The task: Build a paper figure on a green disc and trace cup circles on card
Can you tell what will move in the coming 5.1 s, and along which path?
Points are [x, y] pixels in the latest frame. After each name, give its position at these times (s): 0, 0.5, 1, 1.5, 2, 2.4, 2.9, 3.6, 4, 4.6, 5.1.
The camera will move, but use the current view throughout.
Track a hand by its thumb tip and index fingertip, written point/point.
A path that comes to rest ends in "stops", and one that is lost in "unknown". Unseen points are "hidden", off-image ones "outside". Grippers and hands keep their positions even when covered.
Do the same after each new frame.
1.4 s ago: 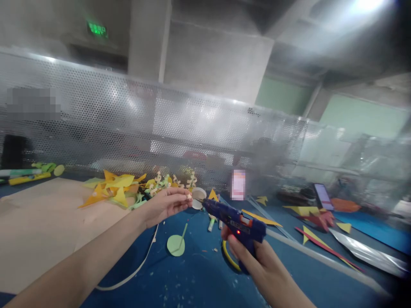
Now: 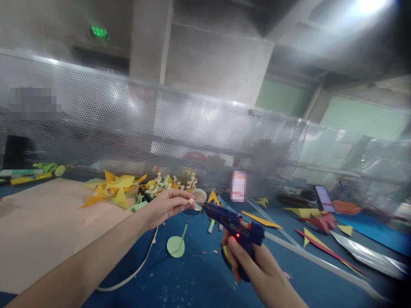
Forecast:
blue hot glue gun: [238, 225] [238, 225] [237, 225] [234, 227] [234, 228] [236, 227] [232, 243] [229, 247] stops
green paper disc with stem: [176, 246] [176, 246] [176, 246] [176, 246] [176, 246] [176, 246] [176, 246] [180, 257] stops
small peach paper roll: [192, 201] [192, 200] [192, 201] [193, 204] [194, 205] [194, 205] [177, 234] [186, 243] stops
left hand: [190, 203]/[194, 199] [192, 204]/[193, 200] [191, 202]/[193, 198] [193, 204]/[194, 202] [192, 205]/[194, 202] [192, 205]/[194, 201] [179, 235]/[183, 230] [189, 246]/[194, 235] [192, 250]/[198, 238] [192, 247]/[197, 235] [192, 248]/[198, 235]
right hand: [227, 236]/[223, 244] [227, 236]/[223, 244] [227, 237]/[223, 245] [225, 241]/[219, 239] [224, 242]/[218, 244] [227, 241]/[222, 241] [226, 256]/[225, 265] [221, 259]/[216, 252] [222, 259]/[217, 256] [221, 259]/[218, 258] [220, 260]/[219, 260]

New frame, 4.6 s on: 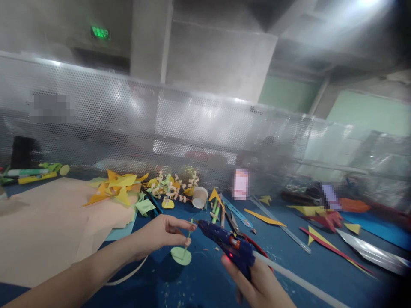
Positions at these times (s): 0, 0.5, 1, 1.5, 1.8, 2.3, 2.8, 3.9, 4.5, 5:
blue hot glue gun: [231, 244] [229, 243] [229, 244] [228, 244] [232, 242] [289, 239] [275, 244] [270, 251] stops
green paper disc with stem: [182, 255] [181, 255] [181, 254] [179, 254] [179, 253] [177, 253] [176, 255] [174, 253] [171, 257] [173, 262]
left hand: [192, 244]/[198, 232] [193, 244]/[199, 232] [192, 244]/[198, 231] [194, 247]/[198, 231] [193, 246]/[197, 231] [191, 244]/[195, 231] [188, 245]/[193, 232] [180, 242]/[187, 228] [182, 231]/[177, 224] [183, 241]/[186, 239]
right hand: [221, 256]/[218, 254] [221, 256]/[220, 256] [221, 256]/[219, 254] [220, 263]/[218, 259] [225, 252]/[224, 256] [276, 243]/[282, 253] [271, 244]/[279, 255] [185, 243]/[187, 243] [188, 238]/[192, 234] [186, 241]/[191, 239]

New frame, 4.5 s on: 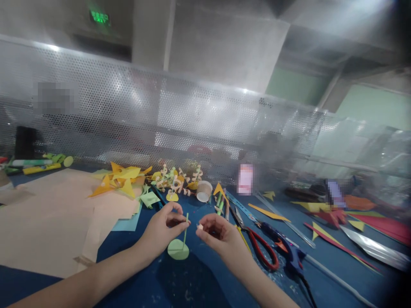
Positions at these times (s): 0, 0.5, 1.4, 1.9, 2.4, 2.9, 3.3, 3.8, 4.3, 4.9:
small peach paper roll: [200, 228] [196, 230] [194, 226] [194, 226] [194, 227] [195, 226] [194, 226] [193, 226] [193, 224] [189, 216]
left hand: [189, 223]/[184, 217] [191, 233]/[193, 232] [190, 232]/[193, 231] [191, 232]/[193, 231] [191, 232]/[192, 232] [192, 231]/[193, 232] [192, 231]/[194, 233] [191, 232]/[193, 231] [191, 230]/[194, 232] [189, 224]/[189, 221]
right hand: [197, 230]/[200, 227] [194, 233]/[199, 232] [192, 231]/[195, 227] [194, 229]/[197, 227] [191, 230]/[194, 220] [190, 230]/[194, 228] [190, 229]/[194, 229] [190, 229]/[193, 228] [192, 226]/[192, 227] [193, 232]/[194, 217]

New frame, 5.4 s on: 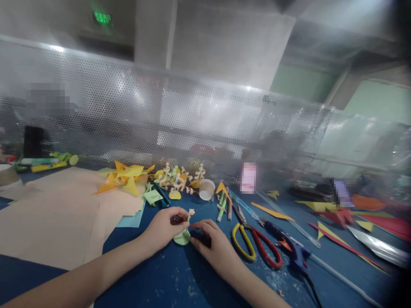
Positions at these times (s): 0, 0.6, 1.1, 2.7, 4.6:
green paper disc with stem: [182, 237] [181, 235] [181, 235] [195, 216] [196, 221]
small peach paper roll: [192, 212] [194, 213] [194, 213] [193, 190] [194, 198]
left hand: [188, 225]/[190, 224] [181, 219]/[189, 217] [112, 261]/[131, 250] [194, 207]/[196, 209] [136, 270]/[140, 270]
right hand: [195, 239]/[190, 229] [199, 237]/[190, 231] [199, 242]/[211, 256] [267, 221]/[265, 207] [161, 294]/[157, 296]

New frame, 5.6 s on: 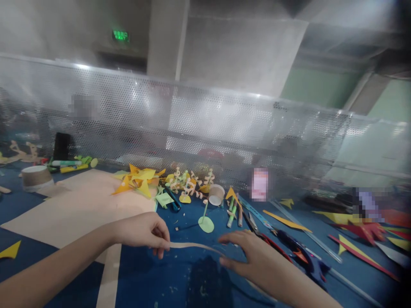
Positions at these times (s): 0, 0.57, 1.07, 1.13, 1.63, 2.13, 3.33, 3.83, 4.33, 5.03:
blue hot glue gun: [304, 255] [304, 255] [304, 255] [304, 255] [304, 255] [305, 249] [226, 221] [223, 226] stops
long narrow peach paper strip: [202, 246] [203, 250] [200, 251] [200, 253] [212, 287] [211, 281] [201, 274] [203, 278] [203, 279] [205, 281]
left hand: [172, 250]/[170, 258] [186, 238]/[185, 246] [189, 233]/[186, 239] [189, 231]/[186, 236] [196, 232]/[197, 242] [205, 220]/[206, 225] [192, 225]/[197, 230] stops
right hand: [222, 257]/[218, 245] [203, 247]/[202, 261] [197, 252]/[195, 263] [195, 254]/[194, 264] [194, 252]/[193, 272] [302, 247]/[316, 263] [220, 231]/[215, 240] [215, 237]/[214, 244] [214, 236]/[213, 244] [214, 235]/[216, 252]

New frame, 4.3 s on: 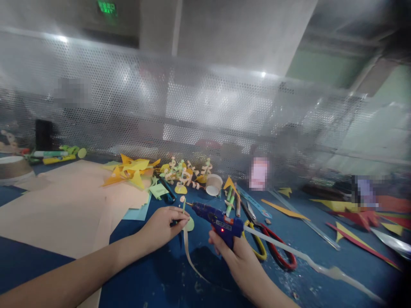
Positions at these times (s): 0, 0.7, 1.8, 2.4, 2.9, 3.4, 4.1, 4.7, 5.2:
blue hot glue gun: [220, 222] [220, 220] [222, 219] [334, 239] [308, 253] stops
long narrow peach paper strip: [198, 274] [200, 275] [202, 276] [208, 284] [211, 284] [204, 278] [233, 270] [226, 269] [226, 268]
left hand: [187, 221]/[194, 225] [187, 221]/[194, 224] [187, 221]/[193, 223] [186, 218]/[192, 221] [187, 219]/[193, 225] [182, 220]/[193, 222] [185, 220]/[186, 216] [186, 220]/[189, 209] [186, 219]/[189, 202]
right hand: [210, 231]/[208, 238] [210, 230]/[212, 247] [212, 226]/[214, 243] [324, 233]/[324, 242] [237, 233]/[244, 243] [192, 221]/[194, 220] [199, 207]/[197, 211] [194, 205]/[191, 206] [194, 207]/[191, 205]

